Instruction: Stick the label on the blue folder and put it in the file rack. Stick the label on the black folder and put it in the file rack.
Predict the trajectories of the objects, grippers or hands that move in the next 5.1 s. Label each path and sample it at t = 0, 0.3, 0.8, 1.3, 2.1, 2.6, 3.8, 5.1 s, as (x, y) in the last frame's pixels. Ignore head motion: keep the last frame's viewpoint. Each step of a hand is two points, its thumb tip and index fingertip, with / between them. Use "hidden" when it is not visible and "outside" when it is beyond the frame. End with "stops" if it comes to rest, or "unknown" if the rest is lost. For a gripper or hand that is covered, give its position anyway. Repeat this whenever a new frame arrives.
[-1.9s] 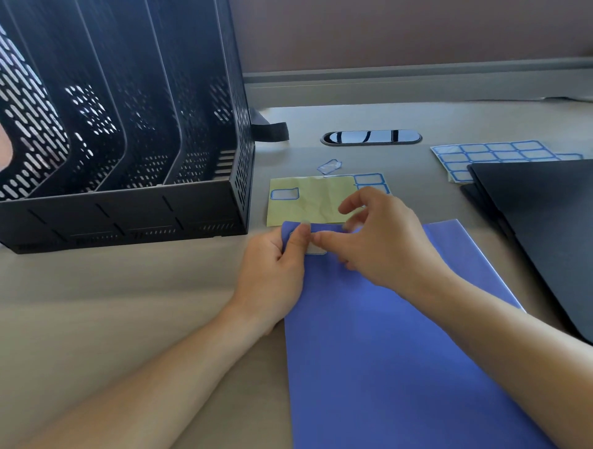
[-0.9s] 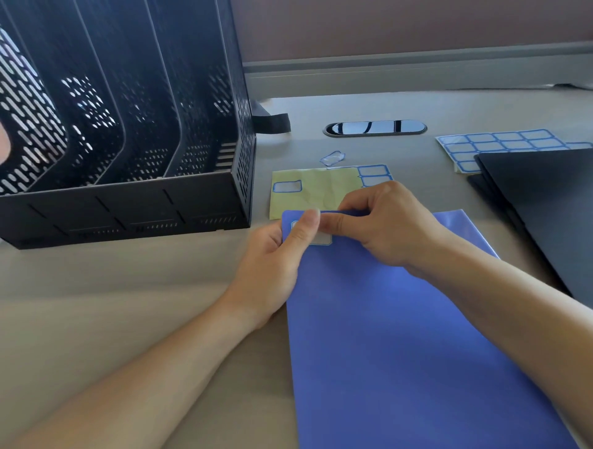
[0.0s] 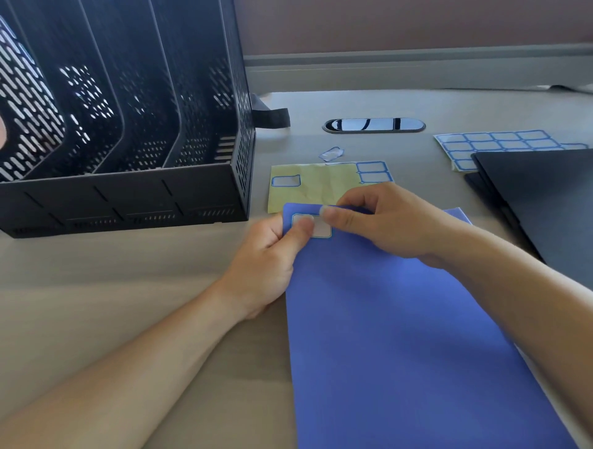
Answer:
blue folder: (403, 324) (401, 324) (411, 332) (367, 315) hidden hidden outside hidden
white label with blue border: (313, 226) (313, 229) (317, 211) (221, 72) hidden hidden outside hidden
left hand: (305, 218)/(330, 227) (317, 201)/(301, 247) (336, 212)/(314, 267) (217, 133)/(260, 145) unknown
right hand: (317, 213)/(343, 229) (315, 220)/(347, 231) (324, 200)/(345, 216) (378, 74)/(429, 0) outside outside outside (540, 191)/(549, 193)

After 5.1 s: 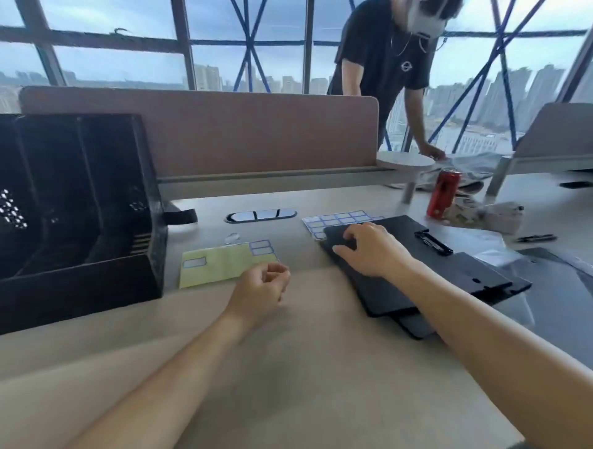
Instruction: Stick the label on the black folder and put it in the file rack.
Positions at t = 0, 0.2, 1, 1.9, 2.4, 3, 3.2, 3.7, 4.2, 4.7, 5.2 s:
black folder: (403, 261) (401, 262) (408, 269) (340, 188) (295, 256) (279, 353) (288, 361) (293, 372) (296, 334) (267, 348) (276, 361)
left hand: (289, 275)/(287, 276) (343, 266)/(341, 264) (359, 270)/(343, 259) (275, 213)/(284, 188) (191, 257)/(196, 250) (204, 326)/(212, 331) (185, 346)/(210, 350) (254, 321)/(254, 295) (241, 292)/(236, 285) (209, 293)/(187, 267) (213, 304)/(202, 288)
right hand: (338, 246)/(347, 247) (389, 265)/(412, 248) (424, 242)/(448, 243) (402, 173)/(387, 192) (362, 217)/(346, 208) (281, 282)/(276, 263) (275, 297)/(275, 271) (282, 296)/(289, 268) (297, 238)/(295, 238) (293, 274)/(296, 281) (201, 250)/(207, 245)

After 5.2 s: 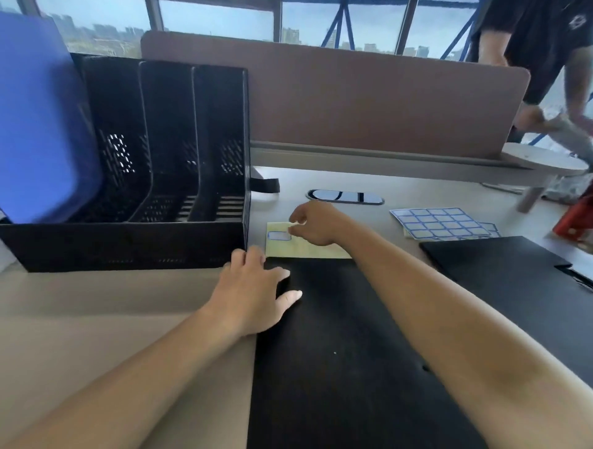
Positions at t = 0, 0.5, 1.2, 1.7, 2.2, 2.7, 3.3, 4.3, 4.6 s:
black folder: (347, 361) (336, 355) (336, 355) (336, 355) (336, 355) (336, 355) (336, 355) (350, 351) (349, 354)
white label with blue border: (279, 236) (279, 236) (278, 233) (281, 183) (287, 246) (296, 250) (310, 240) (310, 246) (298, 253)
left hand: (301, 289)/(288, 268) (309, 283)/(291, 249) (309, 284)/(292, 250) (308, 284)/(293, 250) (302, 248)/(301, 254) (286, 250)/(290, 243) (287, 269)/(274, 239) (287, 268)/(293, 242) (285, 271)/(292, 243)
right hand: (290, 226)/(294, 221) (287, 230)/(299, 233) (285, 225)/(294, 232) (284, 186)/(289, 186) (294, 245)/(300, 244) (301, 244)/(307, 247) (312, 238)/(315, 239) (301, 248)/(315, 242) (293, 247)/(308, 249)

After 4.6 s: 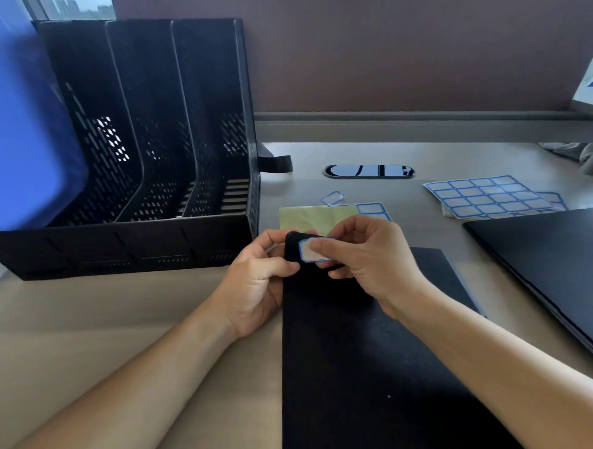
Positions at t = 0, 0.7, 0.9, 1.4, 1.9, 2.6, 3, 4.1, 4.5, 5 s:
white label with blue border: (316, 250) (310, 255) (307, 253) (308, 249) (307, 249) (306, 251) (301, 260) stops
left hand: (301, 272)/(308, 235) (303, 275)/(311, 221) (300, 277)/(310, 224) (299, 277)/(310, 225) (303, 258)/(309, 226) (303, 260)/(311, 225) (304, 248)/(308, 232) (301, 244)/(319, 259) (305, 230)/(297, 266) (298, 230)/(309, 254)
right hand: (310, 241)/(328, 243) (308, 248)/(324, 247) (304, 245)/(319, 244) (312, 246)/(321, 243) (312, 245)/(320, 243) (312, 246)/(319, 245) (306, 249)/(313, 250) (316, 245)/(319, 246) (318, 248)/(321, 248) (305, 241)/(308, 240)

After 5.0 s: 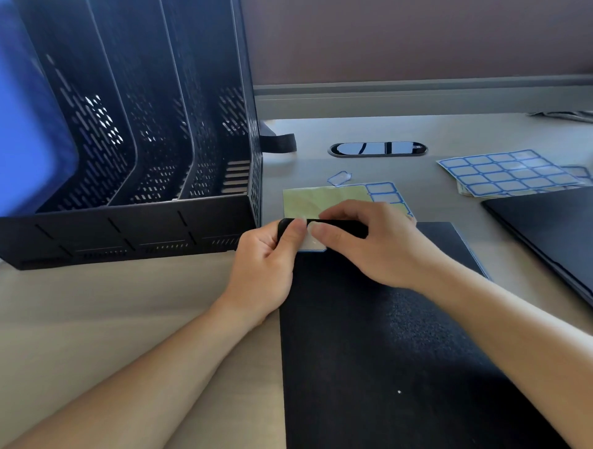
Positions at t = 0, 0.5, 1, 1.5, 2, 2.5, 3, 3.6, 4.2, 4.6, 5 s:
black folder: (391, 341) (396, 347) (399, 350) (395, 350) (398, 347) (402, 354) (400, 355) (412, 342) (417, 260) (241, 102) outside
white label with blue border: (310, 239) (314, 243) (319, 245) (317, 248) (321, 248) (318, 251) (317, 257) (296, 243) (299, 86) outside hidden
left hand: (303, 211)/(315, 237) (298, 216)/(289, 259) (308, 213)/(306, 248) (310, 226)/(322, 248) (313, 251)/(327, 237) (307, 232)/(323, 250) (313, 226)/(330, 248) (296, 203)/(277, 251) (282, 158)/(246, 109) (75, 44)/outside unknown
right hand: (311, 221)/(314, 221) (309, 228)/(318, 232) (317, 225)/(327, 232) (317, 245)/(326, 232) (320, 257)/(333, 240) (314, 243)/(334, 244) (318, 233)/(336, 244) (405, 236)/(440, 191) (524, 146)/(503, 149) outside unknown

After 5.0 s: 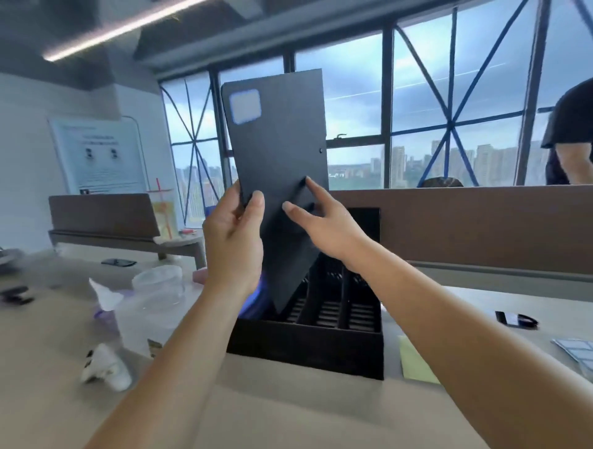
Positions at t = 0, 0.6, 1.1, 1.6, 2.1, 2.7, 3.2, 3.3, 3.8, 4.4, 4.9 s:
black folder: (283, 185) (272, 223) (273, 254) (260, 253) stops
white label with blue border: (246, 106) (245, 173) (253, 216) stops
yellow label backing sheet: (419, 363) (419, 363) (419, 363) (419, 363) (419, 363) (419, 363) (419, 363) (419, 363) (419, 363) (473, 329) (540, 322)
left hand: (258, 194)/(264, 170) (252, 231)/(253, 212) (259, 274)/(255, 261) (457, 346)/(463, 361) outside outside/(582, 347) (469, 408)/(432, 368) (469, 418)/(432, 377) (473, 403)/(452, 369) (467, 402)/(450, 371) (517, 303)/(508, 297)
right hand: (279, 202)/(303, 173) (267, 219)/(281, 211) (266, 252)/(273, 244) (495, 308)/(500, 314) outside outside outside (583, 448)/outside (482, 340)/(494, 333) (487, 323)/(490, 329) (516, 282)/(513, 260)

